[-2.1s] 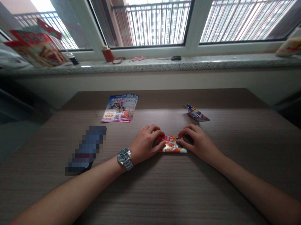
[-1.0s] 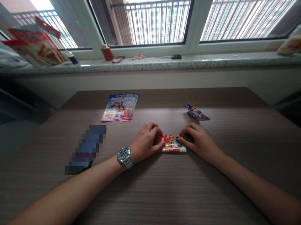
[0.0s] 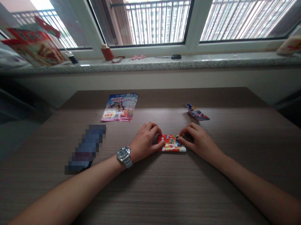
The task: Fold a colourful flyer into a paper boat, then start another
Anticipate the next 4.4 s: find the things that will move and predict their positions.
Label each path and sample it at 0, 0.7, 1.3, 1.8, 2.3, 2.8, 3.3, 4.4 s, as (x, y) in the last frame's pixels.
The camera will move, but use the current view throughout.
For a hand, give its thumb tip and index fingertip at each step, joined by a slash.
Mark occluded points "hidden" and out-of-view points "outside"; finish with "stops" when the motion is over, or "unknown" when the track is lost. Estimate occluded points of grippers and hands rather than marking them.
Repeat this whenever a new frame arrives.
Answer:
left hand: (163, 142)/(162, 135) (164, 142)/(162, 136) (164, 141)/(162, 136) (165, 146)/(172, 145) (164, 153)/(175, 148) (164, 153)/(175, 148) (166, 153)/(178, 148) (166, 154)/(174, 149)
right hand: (180, 138)/(181, 137) (180, 138)/(181, 137) (179, 139)/(172, 137) (179, 140)/(172, 137) (179, 140)/(173, 137) (179, 140)/(172, 137) (175, 146)/(173, 137) (174, 150)/(172, 137)

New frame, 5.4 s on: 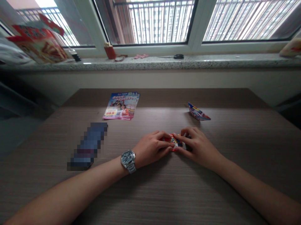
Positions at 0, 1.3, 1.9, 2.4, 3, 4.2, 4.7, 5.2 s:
left hand: (172, 149)/(176, 147) (163, 149)/(176, 145) (162, 149)/(177, 146) (167, 150)/(178, 145) (169, 153)/(176, 144) (173, 166)/(181, 154) stops
right hand: (177, 148)/(173, 136) (177, 148)/(173, 136) (177, 148)/(173, 136) (180, 141)/(176, 133) (181, 141)/(174, 133) (181, 146)/(183, 146) (183, 139)/(184, 140) (183, 133)/(185, 135)

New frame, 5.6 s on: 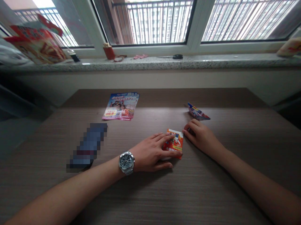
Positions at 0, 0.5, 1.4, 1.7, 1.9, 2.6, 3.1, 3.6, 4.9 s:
left hand: (173, 167)/(182, 153) (173, 167)/(181, 154) (173, 167)/(182, 152) (173, 167)/(182, 150) (173, 163)/(180, 147) (171, 154)/(178, 143) (171, 153)/(177, 142) unknown
right hand: (184, 131)/(186, 133) (183, 136)/(184, 137) (184, 132)/(186, 134) (184, 136)/(185, 138) (182, 139)/(184, 140) (182, 142)/(185, 144) (181, 142)/(184, 143) (181, 153)/(184, 152) (184, 141)/(176, 132)

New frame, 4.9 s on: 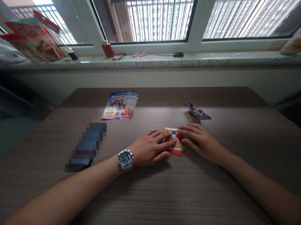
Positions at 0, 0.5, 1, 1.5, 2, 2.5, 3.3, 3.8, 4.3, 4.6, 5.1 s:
red and orange folded flyer: (173, 141) (171, 139) (169, 132) (170, 137) (171, 139) (170, 139) (171, 138) (171, 131) stops
left hand: (170, 155)/(177, 142) (170, 154)/(176, 141) (170, 152)/(175, 138) (173, 161)/(180, 146) (174, 164)/(182, 150) (174, 165)/(181, 150) (173, 163)/(180, 150) (172, 156)/(176, 143) (172, 153)/(176, 141) (171, 150)/(174, 138) (170, 149)/(172, 139)
right hand: (184, 141)/(176, 132) (184, 143)/(174, 134) (183, 149)/(174, 143) (182, 141)/(181, 141) (181, 138)/(182, 139) (180, 131)/(182, 133) (180, 135)/(176, 132) (183, 135)/(177, 132) (182, 138)/(176, 133) (181, 141)/(174, 134) (180, 145)/(174, 138)

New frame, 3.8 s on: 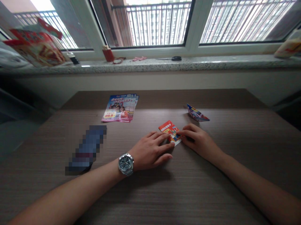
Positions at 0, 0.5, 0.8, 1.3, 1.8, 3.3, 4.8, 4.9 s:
left hand: (172, 157)/(176, 145) (171, 155)/(175, 143) (170, 152)/(174, 140) (170, 151)/(172, 141) (168, 147)/(169, 141) (160, 143)/(175, 136) (165, 144)/(168, 135) (166, 145)/(168, 135)
right hand: (182, 137)/(176, 134) (182, 140)/(175, 135) (180, 143)/(174, 136) (179, 147)/(174, 140) (179, 148)/(172, 141) (181, 147)/(175, 145) (181, 148)/(173, 139) (181, 147)/(173, 140)

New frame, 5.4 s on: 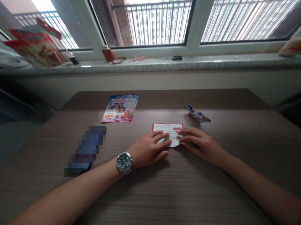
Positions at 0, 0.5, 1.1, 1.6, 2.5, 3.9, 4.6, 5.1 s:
left hand: (168, 154)/(172, 142) (171, 161)/(177, 148) (172, 164)/(180, 150) (172, 162)/(179, 146) (171, 161)/(177, 145) (170, 159)/(176, 146) (169, 162)/(175, 151) (167, 154)/(171, 147)
right hand: (184, 144)/(179, 143) (184, 141)/(179, 141) (179, 139)/(178, 137) (182, 138)/(178, 134) (182, 147)/(173, 138) (181, 151)/(171, 140) (182, 154)/(171, 144) (182, 153)/(171, 145)

